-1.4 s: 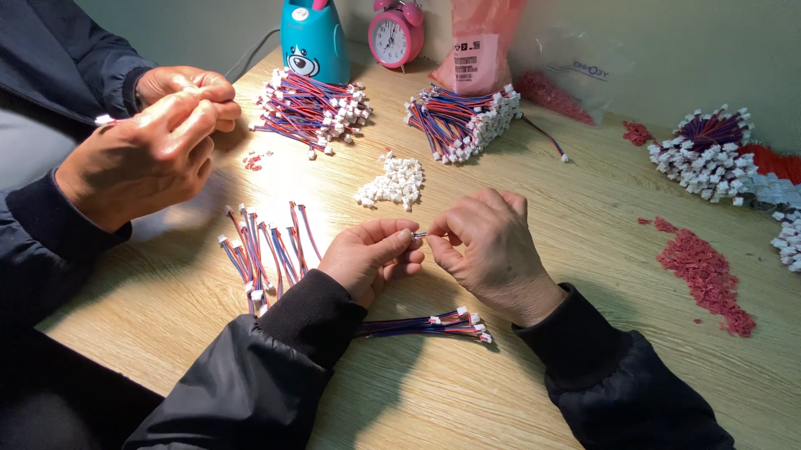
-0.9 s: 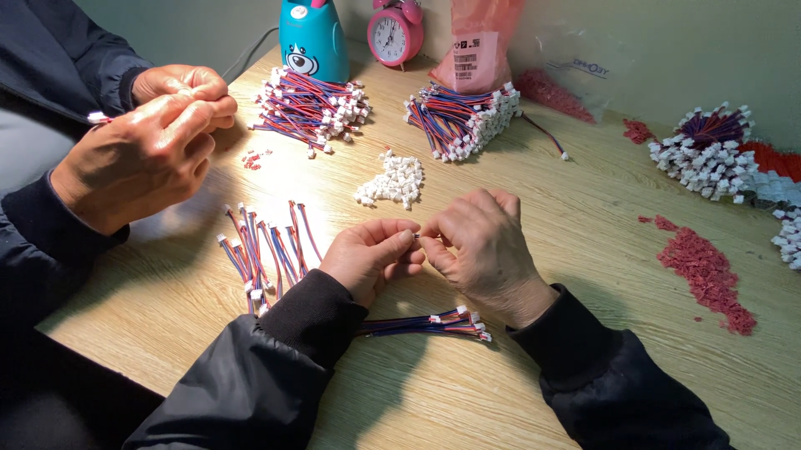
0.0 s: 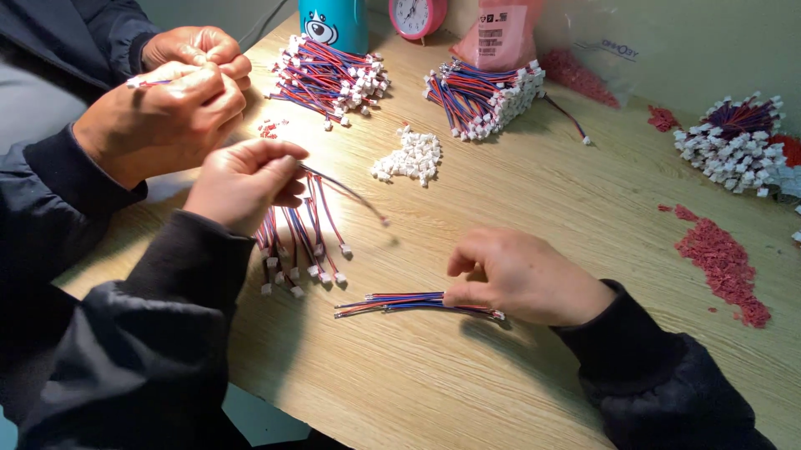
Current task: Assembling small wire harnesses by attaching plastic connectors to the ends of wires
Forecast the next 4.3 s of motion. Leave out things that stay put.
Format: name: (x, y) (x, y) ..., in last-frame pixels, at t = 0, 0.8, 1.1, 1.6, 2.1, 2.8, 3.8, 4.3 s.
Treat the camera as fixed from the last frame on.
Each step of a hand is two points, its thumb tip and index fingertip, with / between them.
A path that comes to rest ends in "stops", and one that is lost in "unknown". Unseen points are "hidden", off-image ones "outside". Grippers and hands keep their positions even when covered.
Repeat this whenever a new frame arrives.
red and blue wire harness with white connectors: (343, 189) (320, 206) (320, 206) (320, 206) (320, 206) hidden hidden hidden
red and blue wire harness with one white connector: hidden (467, 249) (474, 236) (456, 226) (447, 226) (450, 225) stops
left hand: (294, 160)/(303, 152) (458, 255)/(460, 243) (465, 243)/(466, 245) (411, 236)/(412, 239) (433, 228)/(433, 223) (434, 228)/(434, 227) (384, 183)/(385, 181) (396, 189)/(388, 188)
right hand: (445, 290)/(453, 276) (476, 257)/(477, 246) (465, 251)/(467, 236) (497, 234)/(499, 209) (458, 226)/(460, 236) (459, 218)/(456, 218) (458, 233)/(456, 236) (461, 231)/(459, 236)

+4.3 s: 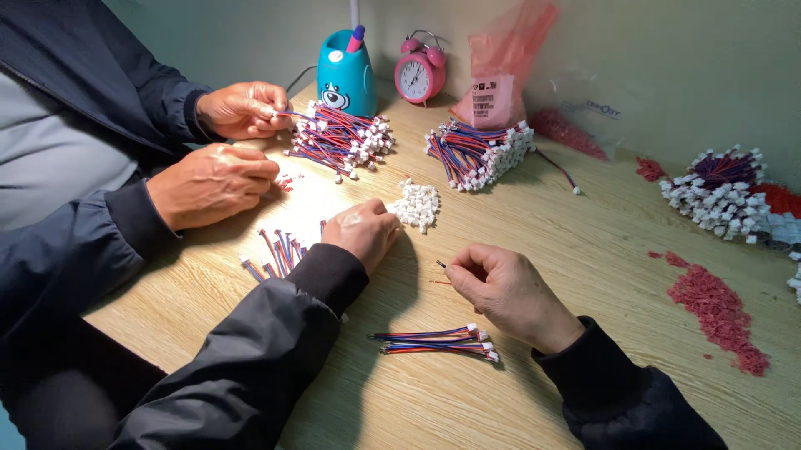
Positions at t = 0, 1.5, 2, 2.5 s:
red and blue wire harness with one white connector: (447, 271) (496, 273) (435, 249) (424, 272)
small white plastic connector: hidden hidden (398, 233) (412, 249)
left hand: (398, 235)/(390, 233) (405, 237)/(407, 230) (399, 241)/(397, 233) (410, 261)/(412, 253)
right hand: (452, 274)/(452, 279) (495, 275)/(494, 283) (439, 248)/(437, 254) (428, 270)/(433, 275)

